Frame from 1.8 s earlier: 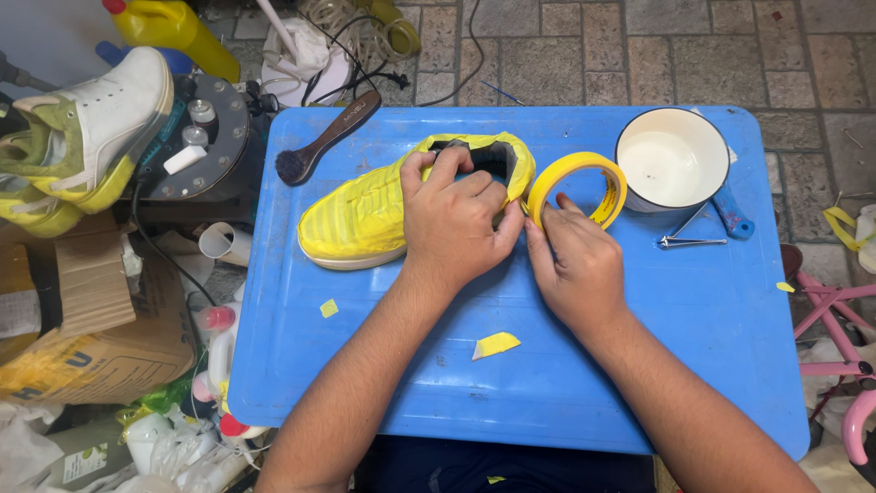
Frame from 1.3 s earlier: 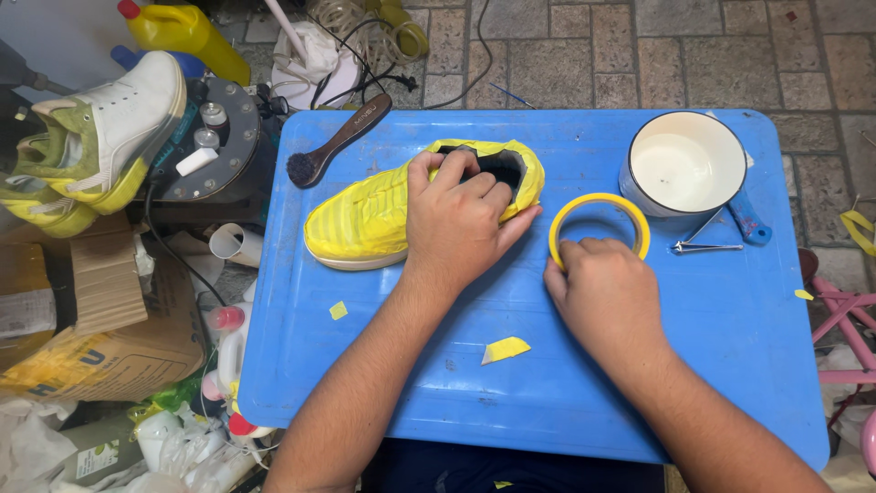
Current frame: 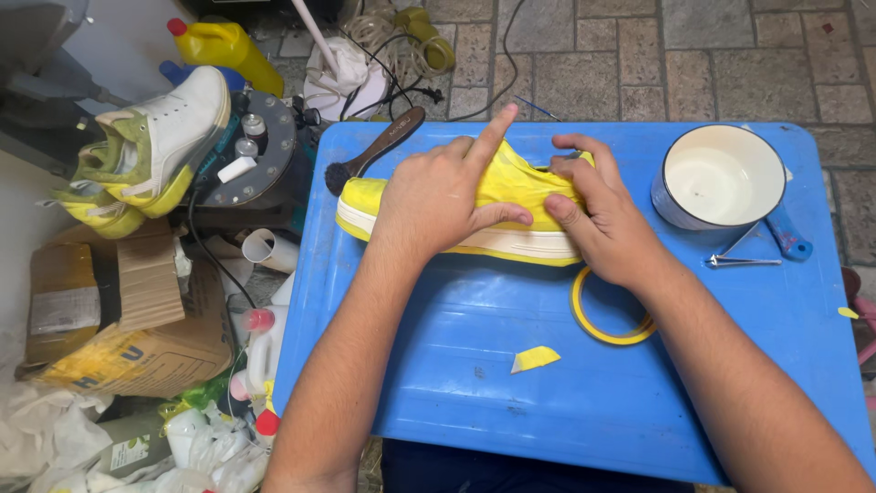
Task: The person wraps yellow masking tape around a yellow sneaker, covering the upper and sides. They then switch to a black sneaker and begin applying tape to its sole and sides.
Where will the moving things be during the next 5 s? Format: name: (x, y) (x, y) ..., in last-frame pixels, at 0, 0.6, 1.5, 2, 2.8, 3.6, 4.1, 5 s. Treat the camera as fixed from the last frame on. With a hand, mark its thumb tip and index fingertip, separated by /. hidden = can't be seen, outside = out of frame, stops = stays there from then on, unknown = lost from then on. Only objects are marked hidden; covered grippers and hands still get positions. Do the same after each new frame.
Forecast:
sneaker wrapped in yellow tape: (479, 205) (477, 200) (466, 201) (502, 202) (499, 209) (489, 207) (499, 208) (496, 205)
left hand: (533, 224)/(506, 103) (491, 238)/(467, 134) (414, 203)/(414, 165) (460, 269)/(448, 183) (468, 259)/(452, 249) (456, 223)/(436, 155) (528, 303)/(480, 141) (462, 209)/(456, 167)
right hand: (550, 201)/(549, 172) (521, 214)/(551, 162) (512, 226)/(504, 177) (533, 240)/(538, 182) (523, 221)/(556, 148) (512, 203)/(519, 165) (560, 315)/(578, 273) (550, 295)/(560, 234)

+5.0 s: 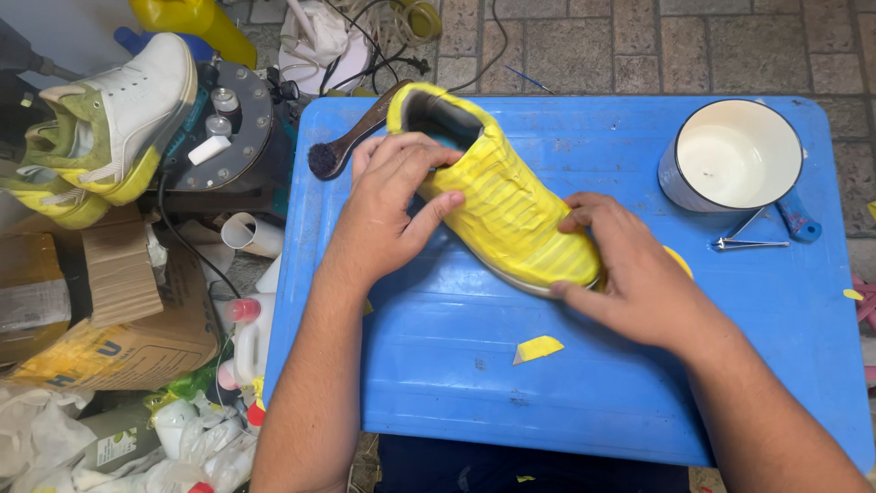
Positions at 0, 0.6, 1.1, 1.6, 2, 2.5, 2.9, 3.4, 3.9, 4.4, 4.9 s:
sneaker wrapped in yellow tape: (500, 194) (503, 189) (505, 190) (510, 190) (499, 186) (496, 186) (497, 184) (499, 194) (496, 197) (504, 207) (486, 223)
left hand: (463, 200)/(456, 153) (410, 163)/(385, 117) (400, 134)/(384, 131) (487, 214)/(468, 143) (479, 208)/(467, 136) (430, 199)/(431, 138) (415, 181)/(420, 147) (413, 220)/(415, 160) (418, 224)/(409, 170) (348, 133)/(410, 150) (415, 221)/(405, 189)
right hand: (558, 291)/(568, 224) (583, 268)/(612, 157) (641, 198)/(614, 168) (619, 218)/(608, 176) (560, 256)/(558, 213) (567, 254)/(579, 189) (570, 254)/(579, 185) (575, 262)/(580, 197) (578, 265)/(581, 201) (590, 275)/(578, 222) (572, 261)/(563, 236)

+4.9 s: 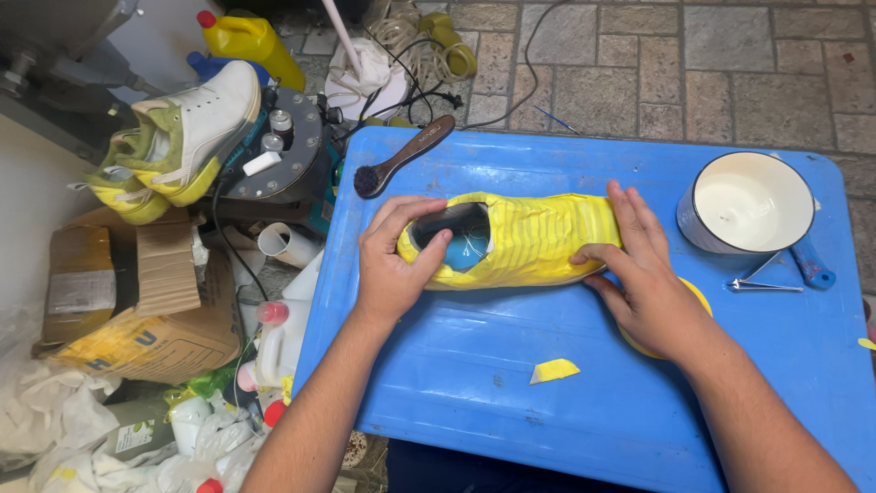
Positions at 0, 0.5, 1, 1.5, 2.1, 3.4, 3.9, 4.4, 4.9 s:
sneaker wrapped in yellow tape: (509, 241) (507, 243) (503, 197) (496, 215) (506, 226) (491, 255) (494, 259) (523, 234) (518, 238)
left hand: (445, 234)/(439, 205) (522, 255)/(490, 174) (483, 174)/(467, 155) (498, 204)/(477, 163) (455, 253)/(408, 176) (527, 343)/(539, 324) (504, 333)/(525, 308) (469, 257)/(401, 184) (490, 276)/(411, 183)
right hand: (588, 284)/(580, 259) (608, 265)/(611, 217) (646, 255)/(659, 230) (614, 280)/(607, 270) (634, 259)/(631, 230) (550, 356)/(549, 317) (540, 342)/(567, 295) (610, 264)/(637, 191) (591, 281)/(625, 220)

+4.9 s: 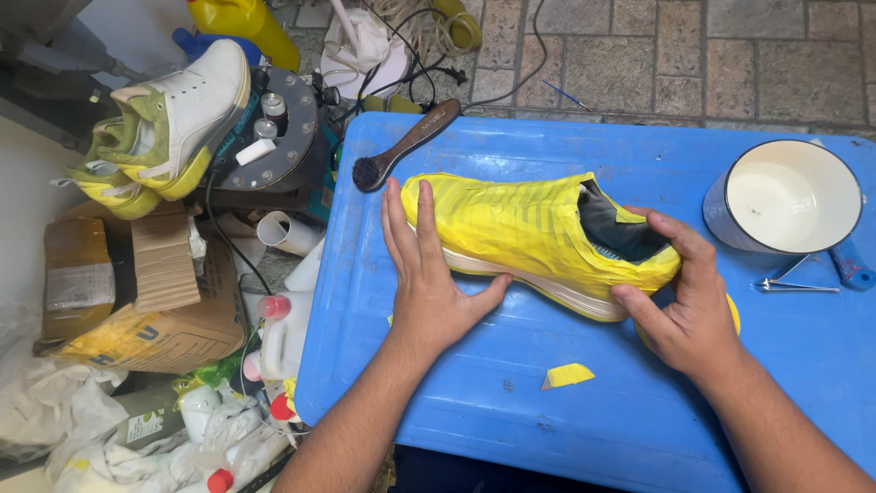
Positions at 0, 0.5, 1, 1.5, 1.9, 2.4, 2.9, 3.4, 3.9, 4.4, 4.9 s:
sneaker wrapped in yellow tape: (537, 240) (540, 237) (541, 235) (541, 236) (541, 235) (541, 236) (542, 231) (545, 227) stops
right hand: (615, 285)/(656, 221) (622, 281)/(660, 218) (621, 276)/(659, 214) (620, 277)/(658, 217) (620, 277)/(658, 215) (620, 276)/(659, 215) (627, 273)/(662, 209) (637, 265)/(685, 195) (640, 261)/(679, 194) (646, 259)/(679, 192) (616, 288)/(681, 201)

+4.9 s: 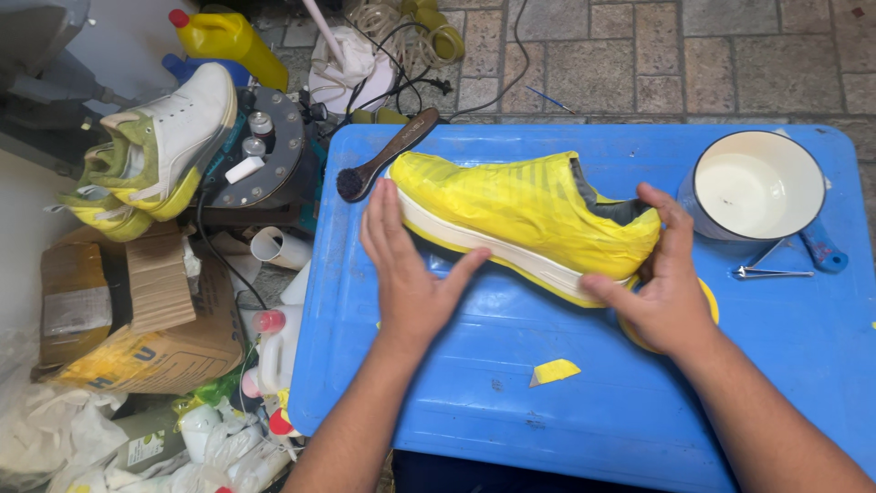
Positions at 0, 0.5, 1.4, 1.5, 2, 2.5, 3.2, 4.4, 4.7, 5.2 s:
sneaker wrapped in yellow tape: (521, 223) (564, 143) (516, 281) (514, 288) (504, 268) (625, 206) (633, 218) hidden hidden hidden
black and grey sneaker with star logo: hidden hidden (608, 144) (608, 144) (608, 144) (608, 144) (504, 182) (563, 401) (560, 339) (561, 311)
left hand: (486, 252)/(385, 185) (271, 302)/(211, 268) (250, 456)/(230, 433) (262, 454)/(243, 430) (325, 438)/(308, 419) (507, 237)/(497, 237) (504, 215)/(501, 229) (446, 301)/(488, 307) (426, 248)/(493, 290) (409, 256)/(470, 243)
right hand: (590, 282)/(646, 195) (650, 272)/(796, 205) (530, 322)/(552, 288) (529, 325)/(546, 291) (535, 320)/(567, 290) (624, 283)/(702, 281) (634, 292)/(710, 288) (778, 411)/(789, 316) (688, 332)/(676, 283) (685, 304)/(673, 266)

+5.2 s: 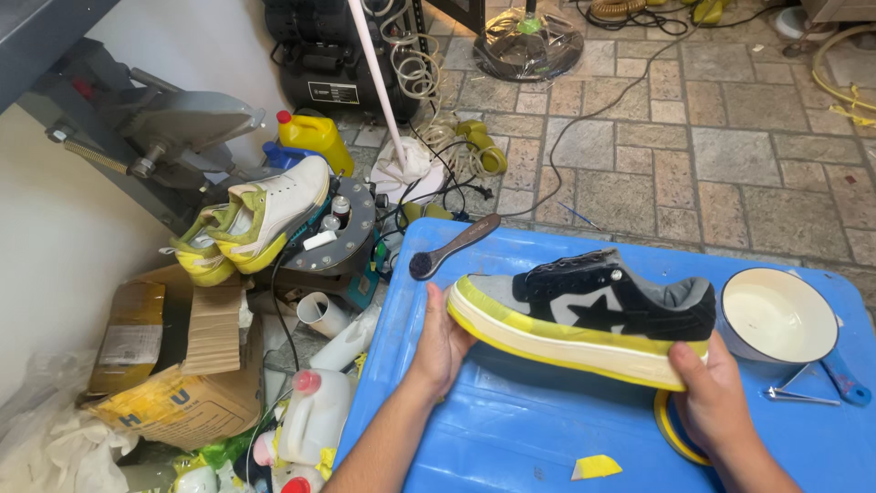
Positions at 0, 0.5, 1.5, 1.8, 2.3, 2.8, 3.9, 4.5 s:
black and grey sneaker with star logo: (582, 322) (556, 322) (526, 357) (525, 349) (550, 338) (581, 326) (626, 467) hidden
left hand: (429, 283)/(483, 277) (407, 276)/(452, 259) (409, 290)/(435, 277) (421, 288)/(443, 274) (515, 329)/(517, 270) (469, 300)/(445, 235) (451, 360)/(444, 318) (450, 359)/(470, 333)
right hand: (681, 347)/(669, 313) (629, 360)/(637, 307) (595, 376)/(586, 319) (605, 356)/(589, 303) (602, 350)/(584, 295) (599, 368)/(594, 290) (585, 370)/(582, 357) (638, 349)/(631, 334)

